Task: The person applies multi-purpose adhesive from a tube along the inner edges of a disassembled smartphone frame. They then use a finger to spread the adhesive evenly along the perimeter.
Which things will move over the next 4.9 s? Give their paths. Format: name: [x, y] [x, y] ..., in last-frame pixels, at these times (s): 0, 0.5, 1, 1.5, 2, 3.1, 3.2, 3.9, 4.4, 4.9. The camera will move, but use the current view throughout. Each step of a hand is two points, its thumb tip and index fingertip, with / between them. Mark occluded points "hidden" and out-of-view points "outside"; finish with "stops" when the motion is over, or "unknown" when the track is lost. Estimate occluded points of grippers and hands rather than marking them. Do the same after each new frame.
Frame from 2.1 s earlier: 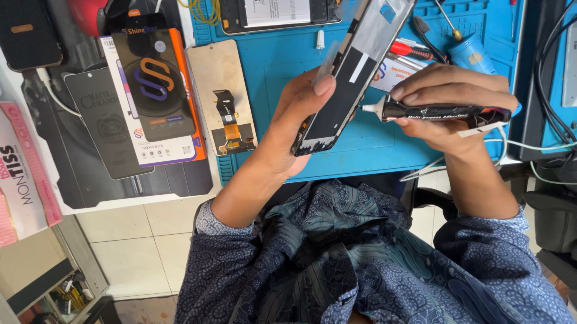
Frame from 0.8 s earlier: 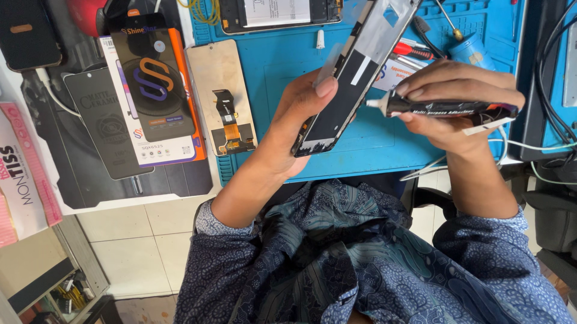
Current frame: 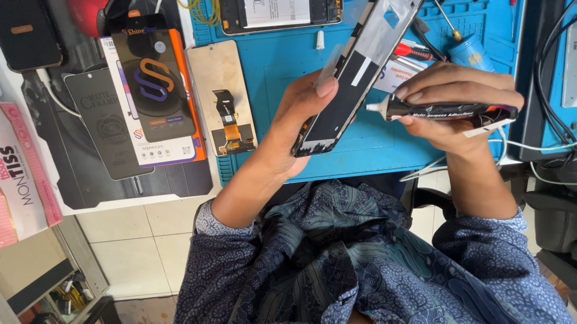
black adhesive tube: [444, 111] [450, 105] [451, 105] [455, 106] [457, 103] [460, 104] [455, 108] [465, 101] stops
left hand: [327, 86]/[354, 94] [328, 84]/[353, 96] [329, 86]/[354, 97] [330, 86]/[355, 101] [328, 88]/[355, 99] [331, 88]/[355, 107] stops
right hand: [398, 116]/[413, 94] [399, 107]/[419, 86] [402, 109]/[420, 88] [407, 108]/[426, 88] [408, 107]/[427, 86] [409, 107]/[427, 85] [406, 112]/[424, 92] [413, 102]/[433, 81] [413, 109]/[434, 88] [415, 110]/[435, 87]

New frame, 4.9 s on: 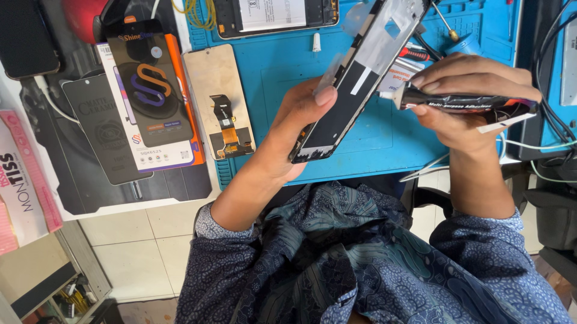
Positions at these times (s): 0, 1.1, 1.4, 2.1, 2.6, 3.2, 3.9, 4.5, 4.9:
black and silver phone frame: [358, 82] [362, 79] [363, 79] [365, 81] [365, 82] [365, 84] [365, 85] stops
black adhesive tube: [460, 103] [469, 97] [471, 97] [481, 95] [487, 94] [486, 94] [486, 96] [491, 91] [493, 94]
left hand: [325, 93]/[351, 106] [324, 97]/[355, 96] [326, 97]/[356, 97] [328, 99]/[358, 100] [328, 101]/[358, 96] [328, 102]/[357, 99] [327, 102]/[355, 103] [329, 105]/[362, 104] [330, 107]/[362, 99]
right hand: [411, 110]/[430, 87] [419, 100]/[440, 80] [421, 100]/[441, 78] [429, 94]/[449, 76] [436, 90]/[459, 74] [432, 96]/[455, 76] [435, 95]/[457, 76] [437, 92]/[463, 73] [438, 93]/[464, 76]

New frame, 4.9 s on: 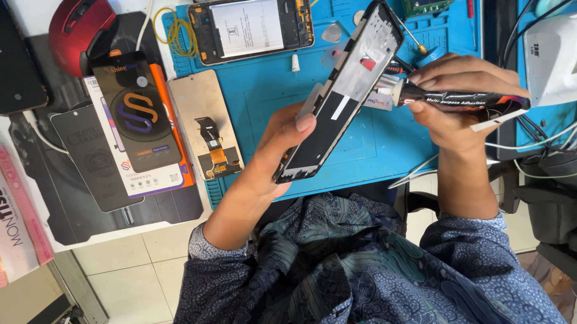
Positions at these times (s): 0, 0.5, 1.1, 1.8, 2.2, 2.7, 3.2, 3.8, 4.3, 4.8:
black adhesive tube: [455, 100] [457, 98] [464, 97] [472, 94] [472, 93] [472, 94] [478, 91] [479, 91] [482, 90] [485, 87]
left hand: [305, 122]/[337, 113] [304, 122]/[340, 105] [307, 126]/[345, 108] stops
right hand: [407, 102]/[429, 85] [409, 100]/[434, 80] [414, 97]/[439, 80] [421, 95]/[450, 77] [423, 90]/[449, 77] [425, 93]/[452, 77] [430, 89]/[459, 75] [431, 87]/[459, 75] stops

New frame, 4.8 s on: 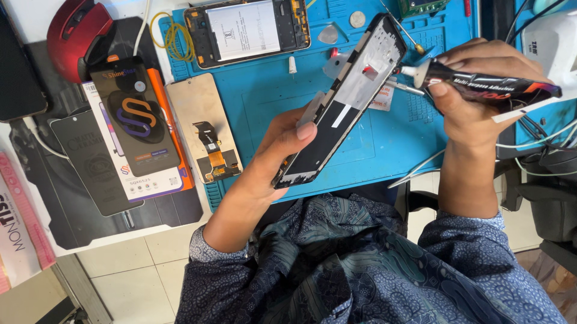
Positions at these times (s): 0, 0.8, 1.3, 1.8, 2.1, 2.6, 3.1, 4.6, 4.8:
black and silver phone frame: [342, 110] [342, 110] [342, 110] [343, 111] [342, 111] [355, 133] [343, 161] [296, 135] [299, 97]
black adhesive tube: [481, 85] [486, 82] [491, 80] [494, 77] [491, 78] [550, 41] [447, 42] [477, 77] [467, 105]
left hand: [307, 130]/[343, 105] [307, 130]/[343, 107] [308, 129]/[346, 109] [308, 128]/[338, 105] [307, 127]/[338, 104] [310, 136]/[337, 130] [299, 194]/[331, 121] [239, 181]/[329, 91] [236, 123]/[337, 66]
right hand: [429, 82]/[457, 69] [436, 77]/[466, 66] [438, 78]/[469, 63] [442, 75]/[476, 61] [441, 75]/[473, 59] [533, 43]/[506, 20] [466, 32]/[399, 42] [515, 90]/[457, 68] [487, 115]/[448, 90]

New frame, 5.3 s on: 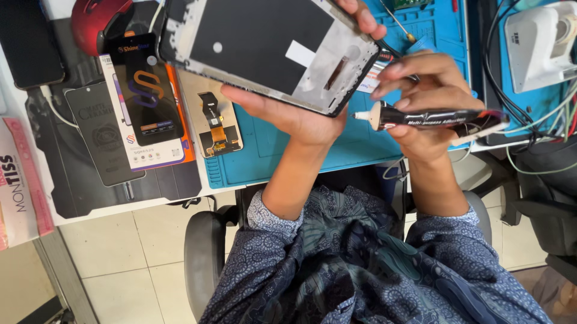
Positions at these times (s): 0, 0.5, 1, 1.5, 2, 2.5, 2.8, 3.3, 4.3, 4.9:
black and silver phone frame: [281, 50] [284, 66] [285, 69] [287, 70] [286, 69] [285, 68] [288, 65] stops
black adhesive tube: [433, 119] [426, 123] [422, 126] [427, 124] [426, 125] [424, 125] [433, 121] [427, 123] [430, 120] [432, 120]
left hand: [216, 98]/[336, 23] [229, 135]/[335, 36] [228, 137]/[330, 33] [229, 137]/[326, 36] [231, 135]/[321, 34] [231, 131]/[321, 35] [230, 125]/[322, 32] [228, 123]/[324, 33] [230, 120]/[319, 29] [232, 120]/[319, 30]
right hand: [393, 130]/[401, 100] [387, 120]/[393, 95] [380, 121]/[390, 101] [386, 120]/[392, 100] [386, 123]/[390, 101] [385, 122]/[389, 103] [390, 118]/[395, 97] [386, 121]/[390, 99] [384, 122]/[392, 98] [385, 120]/[395, 97]

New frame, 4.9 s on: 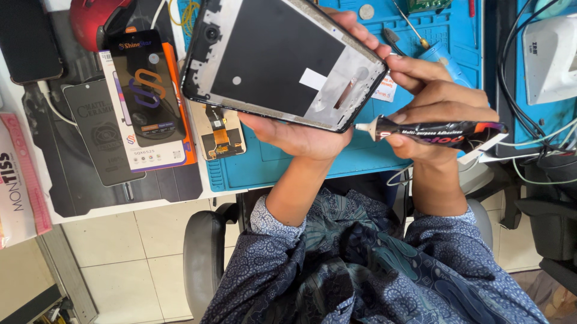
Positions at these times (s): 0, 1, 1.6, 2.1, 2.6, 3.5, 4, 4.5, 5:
black adhesive tube: [433, 131] [438, 128] [442, 125] [449, 120] [441, 127] [449, 122] [451, 120] stops
right hand: [386, 130]/[397, 107] [397, 126]/[405, 105] [402, 122]/[410, 104] [406, 116]/[415, 101] [399, 123]/[407, 105] [406, 119]/[418, 101] [408, 121]/[420, 101] [413, 123]/[425, 98] [414, 118]/[425, 97]

